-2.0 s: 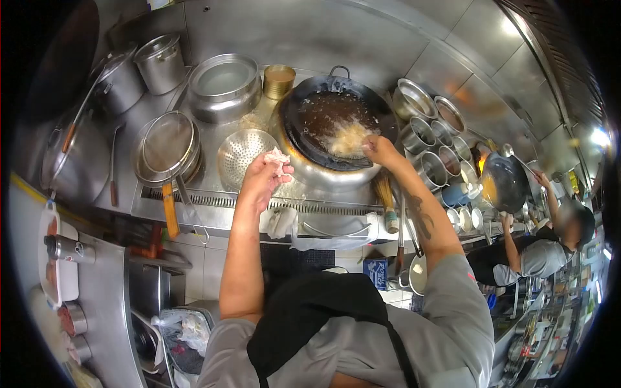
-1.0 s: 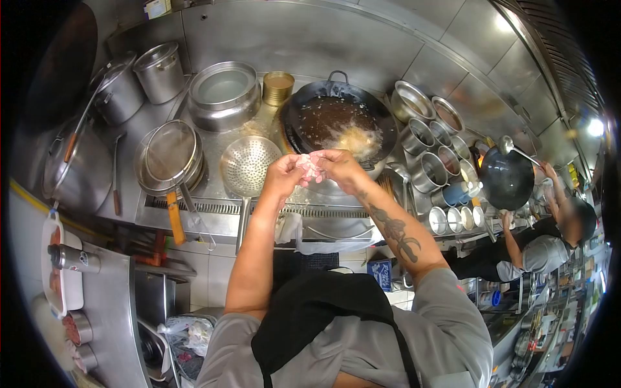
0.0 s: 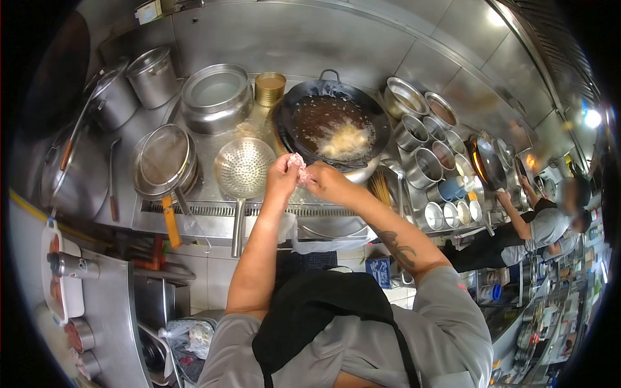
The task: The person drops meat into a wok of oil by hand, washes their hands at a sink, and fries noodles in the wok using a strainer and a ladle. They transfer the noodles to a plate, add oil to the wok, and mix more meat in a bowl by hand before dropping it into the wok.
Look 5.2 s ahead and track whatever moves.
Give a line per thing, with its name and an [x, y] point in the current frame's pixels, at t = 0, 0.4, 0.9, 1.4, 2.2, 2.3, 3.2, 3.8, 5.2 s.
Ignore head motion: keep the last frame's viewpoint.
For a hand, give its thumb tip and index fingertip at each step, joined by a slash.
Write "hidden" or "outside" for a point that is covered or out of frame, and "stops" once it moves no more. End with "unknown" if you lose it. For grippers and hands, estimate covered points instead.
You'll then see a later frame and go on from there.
battered meat pieces: [299, 168] [300, 164] [308, 169] [319, 168] [277, 177] [270, 176] [262, 174] [369, 138] hidden
left hand: [298, 161]/[300, 158] [294, 160]/[298, 159] [304, 167]/[310, 164] [313, 172]/[313, 172] [272, 166]/[276, 166] [269, 167]/[273, 167] [231, 161]/[259, 156] [206, 229]/[223, 213] outside
right hand: [307, 181]/[307, 176] [318, 172]/[320, 169] [323, 164]/[322, 166] [325, 166]/[322, 175] [376, 125]/[371, 123] [371, 125]/[365, 124] [266, 181]/[261, 169] [393, 115]/[392, 105] outside

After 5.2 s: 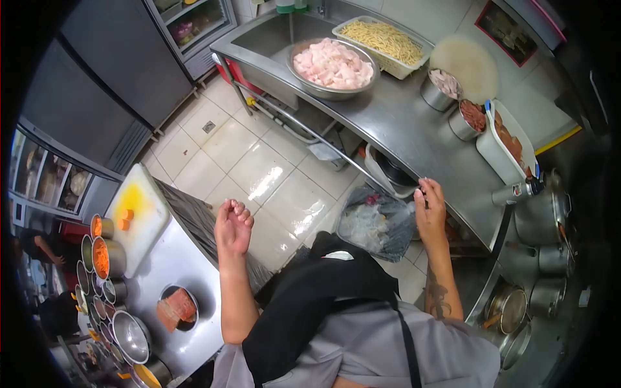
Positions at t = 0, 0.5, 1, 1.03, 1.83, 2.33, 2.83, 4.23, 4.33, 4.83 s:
chrome faucet handle: hidden [309, 2] [309, 2] [309, 2] [312, 14] stops
left hand: [226, 200]/[231, 206] [264, 73]/[268, 78] [281, 28]/[282, 35] [285, 25]/[285, 32] [315, 16]/[318, 22] [305, 11]/[310, 15] [313, 16]/[314, 17] [302, 15]/[304, 19] [304, 17]/[304, 20] [311, 12]/[313, 12]
right hand: [419, 193]/[422, 183] [411, 110]/[415, 107] [382, 22]/[388, 18] [379, 21]/[385, 16] [326, 9]/[336, 6] [309, 12]/[306, 17] [300, 8]/[301, 9] [304, 12]/[304, 14] [302, 10]/[302, 12] [303, 6]/[303, 8]

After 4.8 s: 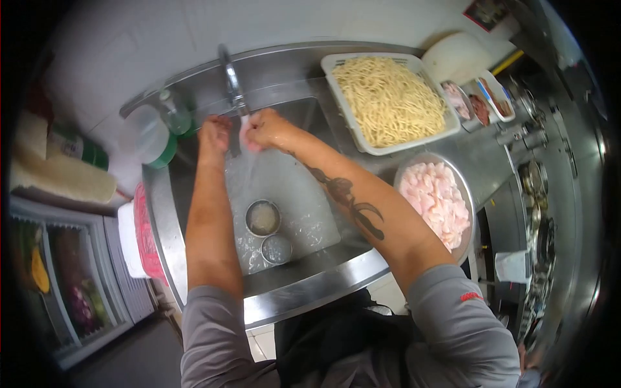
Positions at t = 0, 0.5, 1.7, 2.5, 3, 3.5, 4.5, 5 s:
small steel bowl: hidden hidden outside outside outside outside outside [502, 340]
portion of yellow noodles: hidden hidden [467, 387] [467, 387] [467, 387] [467, 387] outside [504, 339]
left hand: [215, 116]/[219, 113] [265, 169]/[264, 165] [527, 265]/[526, 263] [535, 286]/[535, 286] [532, 238]/[530, 238] [545, 222]/[543, 216] [517, 267]/[515, 266] [532, 233]/[536, 225]
right hand: [245, 134]/[245, 138] [359, 162]/[358, 154] [523, 282]/[517, 276] [541, 295]/[540, 289] [488, 321]/[485, 325] [499, 321]/[497, 322] [459, 387]/[459, 385] [498, 341]/[497, 339]

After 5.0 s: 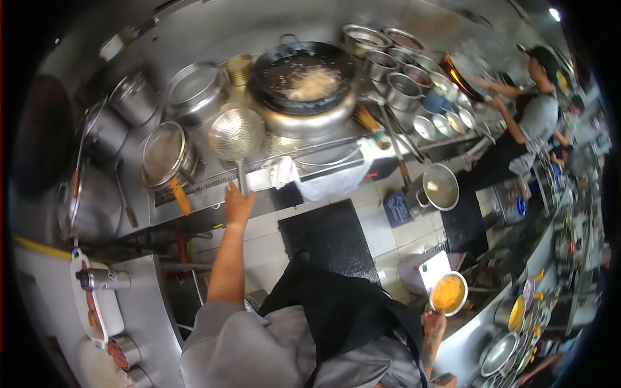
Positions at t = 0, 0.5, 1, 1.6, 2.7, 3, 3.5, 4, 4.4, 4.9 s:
fine mesh skimmer with metal handle: [162, 149] [162, 149] [162, 149] [162, 149] [162, 149] [162, 149] [162, 150] [277, 33] [335, 41] [316, 53]
small steel bowl: [448, 294] [313, 162] [226, 109] [405, 148] hidden hidden hidden hidden hidden hidden
portion of yellow noodles: [447, 294] [319, 164] [234, 129] [240, 139] stops
left hand: [248, 193]/[230, 181] [249, 180]/[247, 180] [240, 197]/[238, 192] [248, 179]/[248, 179] [309, 201]/[306, 197] [296, 219]/[294, 216] [216, 252]/[218, 250] [223, 268]/[224, 267] [252, 283]/[253, 284] [266, 309]/[264, 306]
right hand: [442, 306]/[436, 305] [337, 173]/[336, 183] [253, 110]/[254, 92] [403, 170]/[399, 168] [413, 254]/[412, 250] [321, 208]/[318, 203] [187, 187]/[189, 190] [314, 92]/[309, 84] [363, 82]/[360, 80] [332, 83]/[330, 83]

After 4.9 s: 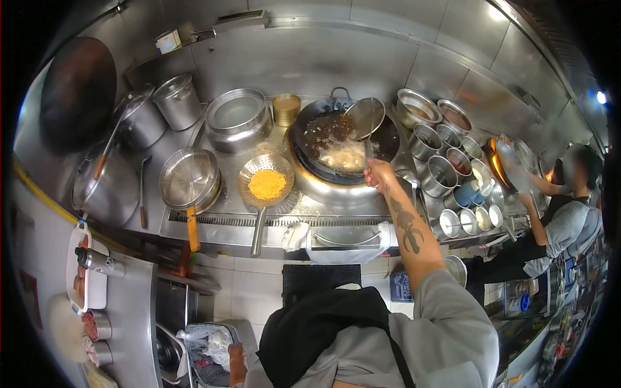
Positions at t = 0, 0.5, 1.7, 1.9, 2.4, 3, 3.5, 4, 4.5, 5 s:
fine mesh skimmer with metal handle: [364, 118] [336, 129] [334, 131] [341, 132] [328, 133] [338, 129] [331, 123] [297, 71] [292, 83] [378, 108]
left hand: [243, 346]/[242, 343] [235, 329]/[234, 332] [227, 322]/[227, 325] [227, 323]/[227, 325] [227, 326]/[227, 327] [228, 323]/[228, 324] [227, 325]/[227, 326] [216, 317]/[217, 318] [182, 255]/[192, 250] [194, 225]/[195, 225]
right hand: [370, 162]/[368, 162] [356, 175]/[353, 175] [350, 163]/[348, 165] [355, 163]/[355, 165] [352, 171]/[349, 171] [353, 158]/[354, 160] [345, 160]/[343, 162] [305, 141]/[301, 139] [310, 148]/[308, 147] [393, 172]/[390, 169]

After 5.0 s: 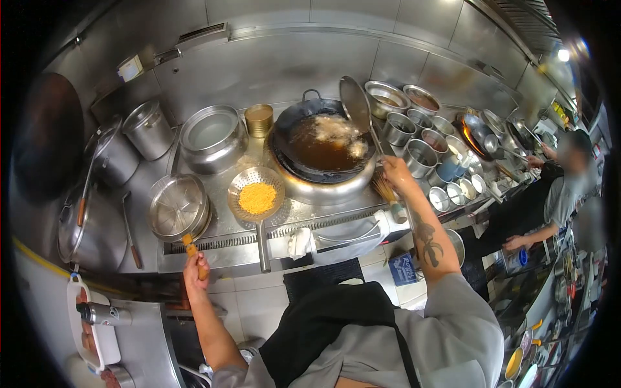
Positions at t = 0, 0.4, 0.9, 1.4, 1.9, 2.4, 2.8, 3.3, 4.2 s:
fine mesh skimmer with metal handle: [355, 104] [351, 121] [363, 102] [369, 122] [363, 132] [363, 135] [344, 121] [360, 108] [363, 124]
wire strainer with wooden handle: [179, 207] [175, 178] [210, 138] [292, 95] [319, 127] [320, 131] [325, 132] [318, 133] [329, 133]
left hand: [196, 254]/[197, 253] [199, 253]/[198, 247] [218, 220]/[218, 213] [274, 150]/[271, 142] [289, 159]/[290, 157] [308, 176]/[308, 176] [328, 169]/[327, 168] [319, 170]/[317, 170] [332, 172]/[330, 172]
right hand: [384, 162]/[380, 160] [373, 159]/[369, 161] [388, 152]/[384, 155] [393, 168]/[389, 169] [388, 174]/[384, 175] [392, 180]/[386, 181] [379, 178]/[374, 177] [395, 171]/[389, 169] [409, 171]/[402, 170]

